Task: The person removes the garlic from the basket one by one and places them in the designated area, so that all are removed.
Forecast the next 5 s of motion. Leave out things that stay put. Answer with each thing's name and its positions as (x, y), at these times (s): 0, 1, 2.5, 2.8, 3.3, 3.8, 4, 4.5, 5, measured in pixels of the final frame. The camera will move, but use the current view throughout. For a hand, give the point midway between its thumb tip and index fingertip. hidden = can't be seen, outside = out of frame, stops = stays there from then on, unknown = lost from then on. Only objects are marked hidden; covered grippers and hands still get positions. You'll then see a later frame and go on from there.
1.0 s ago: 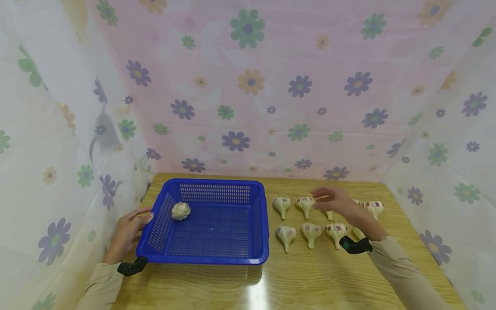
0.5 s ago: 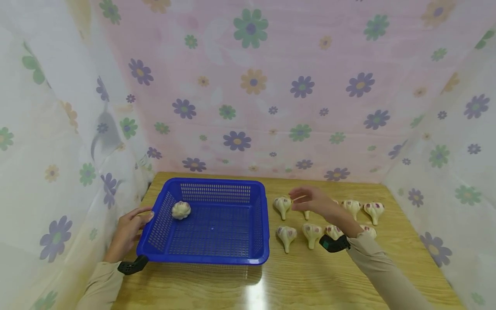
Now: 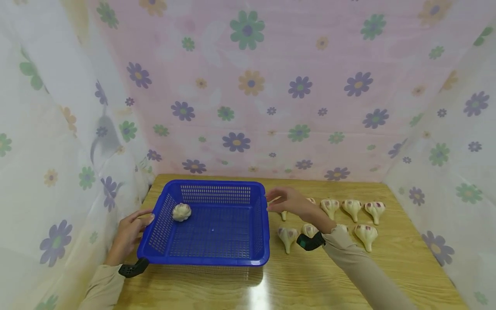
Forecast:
white garlic bulb with purple streaks: (181, 213) (181, 213) (181, 213) (181, 212) (180, 214) (183, 215) (186, 214) (193, 213) (203, 208)
right hand: (271, 204) (232, 204) (192, 204) (185, 207) (183, 209) (186, 211) (188, 210) (196, 208) (207, 203)

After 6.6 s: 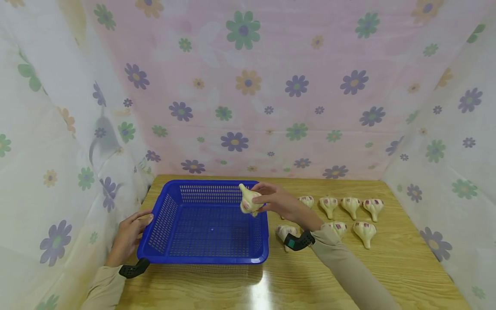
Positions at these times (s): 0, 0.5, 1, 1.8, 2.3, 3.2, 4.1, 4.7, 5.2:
white garlic bulb with purple streaks: (250, 201) (265, 204) (279, 205) (297, 203) (307, 203) (323, 204) (347, 205) (359, 207) (369, 210)
right hand: (258, 197) (273, 200) (286, 201) (304, 200) (313, 200) (329, 199) (354, 200) (366, 200) (379, 203)

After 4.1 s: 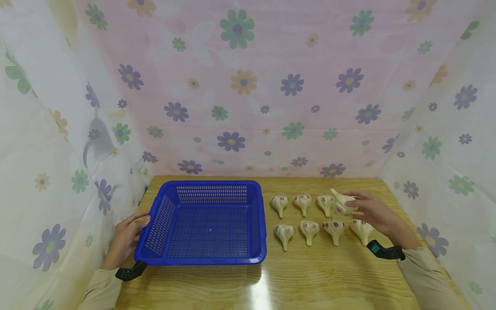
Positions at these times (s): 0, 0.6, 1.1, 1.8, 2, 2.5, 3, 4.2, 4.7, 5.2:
white garlic bulb with purple streaks: (344, 203) (356, 205) (366, 208) (394, 220) (397, 223) (402, 226) (402, 227) (385, 227) stops
right hand: (350, 198) (363, 198) (376, 201) (399, 212) (401, 213) (405, 215) (401, 220) (386, 223) (389, 225) (391, 225)

